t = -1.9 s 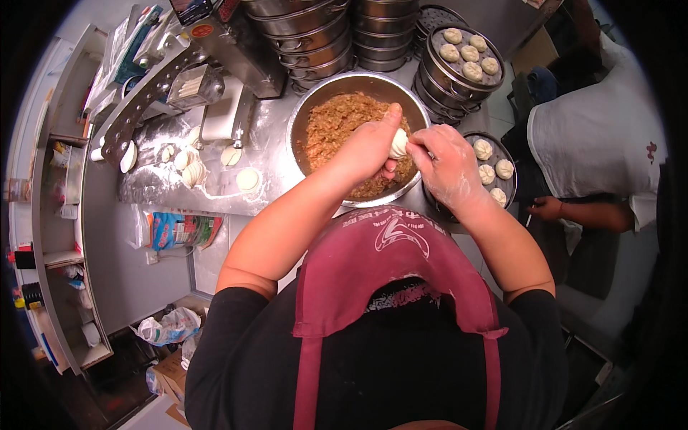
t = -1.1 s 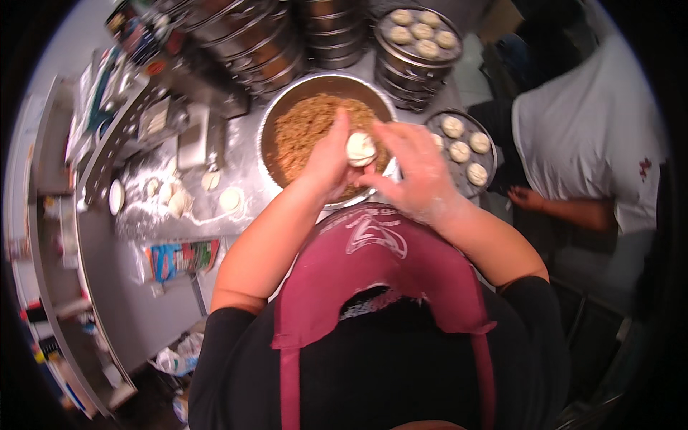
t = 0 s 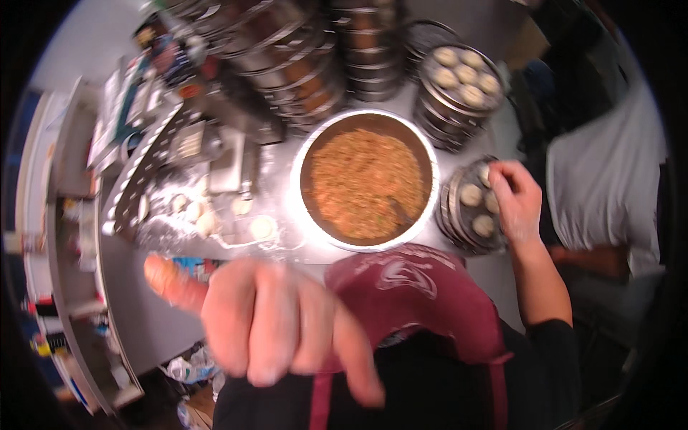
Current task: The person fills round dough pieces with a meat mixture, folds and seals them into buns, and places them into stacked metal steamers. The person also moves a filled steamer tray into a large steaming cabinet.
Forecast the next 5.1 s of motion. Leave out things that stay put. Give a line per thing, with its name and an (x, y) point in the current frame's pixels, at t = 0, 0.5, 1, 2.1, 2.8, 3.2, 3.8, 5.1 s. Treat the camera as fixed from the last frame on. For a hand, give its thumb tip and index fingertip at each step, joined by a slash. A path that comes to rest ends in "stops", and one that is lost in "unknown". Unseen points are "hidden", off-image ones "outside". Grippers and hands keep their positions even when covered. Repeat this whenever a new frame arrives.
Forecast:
round metal steamer tray with liner: (432, 43) (432, 43) (432, 43) (542, 38) (497, 199) stops
left hand: (163, 273)/(236, 359) (105, 332)/(210, 418) (187, 9)/(233, 236) (242, 193)/(290, 189) (247, 231)/(303, 245) (247, 251)/(294, 262) (249, 247)/(296, 260) (242, 225)/(241, 225)
right hand: (491, 173)/(491, 169) (499, 94)/(499, 94) (485, 55)/(487, 64) (579, 62)/(581, 73) (537, 204)/(543, 197) (487, 204)/(489, 199) (501, 205)/(502, 204) (427, 271)/(429, 270)

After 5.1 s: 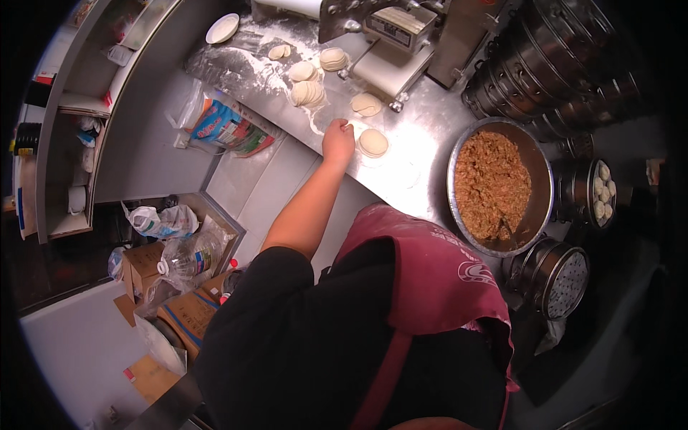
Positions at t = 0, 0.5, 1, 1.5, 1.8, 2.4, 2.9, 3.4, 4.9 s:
round dough wrapper / bun: (372, 142) (372, 142) (376, 145) (462, 140) (478, 139) (492, 134) (487, 126) (487, 133) hidden
flat metal filling spatula: (505, 228) (503, 235) (512, 213) (518, 193) (521, 183) (523, 184) (518, 178) (513, 185) (473, 217)
left hand: (350, 125)/(344, 123) (369, 140)/(352, 135) (367, 143)/(352, 139) (416, 139)/(425, 139) (421, 145)/(434, 140) (427, 125)/(444, 134) stops
right hand: (481, 290)/(481, 289) (494, 245)/(505, 244) (503, 228)/(502, 230) (531, 196)/(528, 198) (518, 193)/(516, 196) (523, 195)/(519, 200) (519, 188)/(516, 191) (519, 203)/(515, 201) (476, 223)/(476, 225)

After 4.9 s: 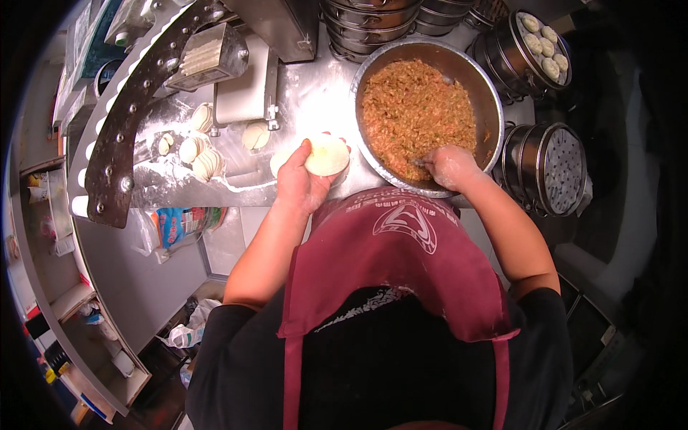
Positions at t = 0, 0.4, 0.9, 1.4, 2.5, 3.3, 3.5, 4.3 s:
round dough wrapper / bun: hidden (328, 153) (404, 101) (381, 123) (461, 176) (514, 164) stops
flat metal filling spatula: (423, 162) (422, 168) (415, 116) hidden hidden hidden hidden hidden
right hand: (430, 166)/(432, 166) (430, 167)/(437, 179) (431, 147)/(423, 123) (452, 156)/(454, 157) (479, 183)/(479, 176) (533, 167)/(531, 164) (532, 170)/(533, 163) (530, 170)/(535, 159)

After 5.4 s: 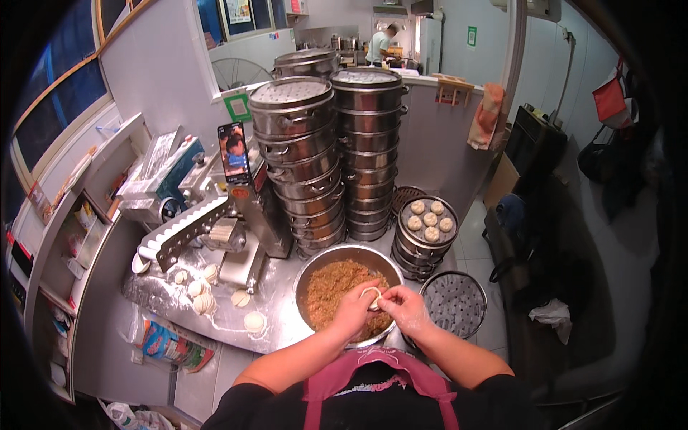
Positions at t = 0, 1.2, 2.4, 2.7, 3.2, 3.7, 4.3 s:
round dough wrapper / bun: (372, 299) (378, 295) (372, 292) (372, 294) (377, 308) (455, 301) (459, 302)
left hand: (373, 290)/(378, 282) (364, 270)/(384, 288) (373, 263)/(381, 293) (373, 264)/(382, 293) (366, 270)/(394, 288) (303, 286)/(324, 296) (243, 315)/(237, 315)
right hand: (380, 302)/(383, 299) (388, 295)/(386, 288) (383, 296)/(386, 292) (382, 297)/(385, 292) (380, 319)/(378, 289) (448, 308)/(460, 292) (374, 321)/(382, 309)

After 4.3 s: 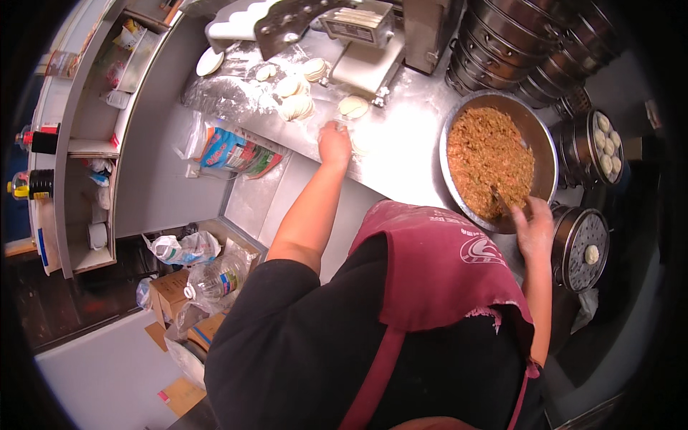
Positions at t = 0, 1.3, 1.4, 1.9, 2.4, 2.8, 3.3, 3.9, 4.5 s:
round dough wrapper / bun: (358, 144) (358, 144) (358, 144) (368, 141) (428, 136) (492, 136) (473, 128) (480, 143) (477, 158)
flat metal filling spatula: (503, 204) hidden hidden (477, 195) (485, 179) (499, 156) (496, 188) hidden hidden
left hand: (347, 130)/(338, 129) (369, 138)/(353, 147) (367, 137)/(354, 144) (369, 132)/(366, 140) (421, 124)/(430, 123) (481, 114)/(496, 120) (480, 128)/(479, 116) (485, 147)/(489, 131) (481, 161)/(493, 145)
right hand: (519, 212)/(530, 202) (491, 216)/(493, 216) (488, 217)/(490, 219) (487, 204)/(485, 209) (491, 191)/(487, 194) (503, 193)/(506, 174) (494, 191)/(499, 191) (495, 157)/(496, 157) (492, 164)/(494, 162)

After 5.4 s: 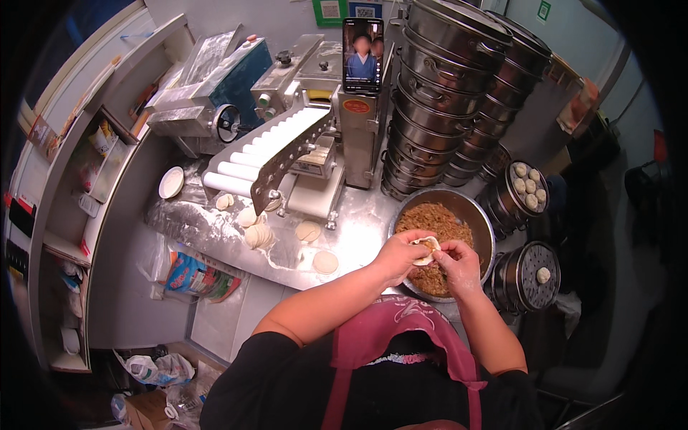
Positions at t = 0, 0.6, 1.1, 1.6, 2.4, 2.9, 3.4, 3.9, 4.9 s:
round dough wrapper / bun: (425, 250) (427, 246) (429, 249) (443, 243) (478, 260) (479, 266) stops
left hand: (429, 249)/(434, 236) (426, 241)/(434, 228) (431, 243)/(436, 230) (446, 238)/(452, 227) (481, 253)/(483, 246) (484, 258)/(486, 248) (473, 241)/(487, 255) (483, 243)/(489, 267) (490, 239)/(487, 265)
right hand: (437, 254)/(439, 251) (438, 246)/(438, 243) (439, 256)/(441, 250) (457, 250)/(458, 248) (487, 263)/(487, 260) (494, 268)/(491, 262) (498, 269)/(497, 263) stops

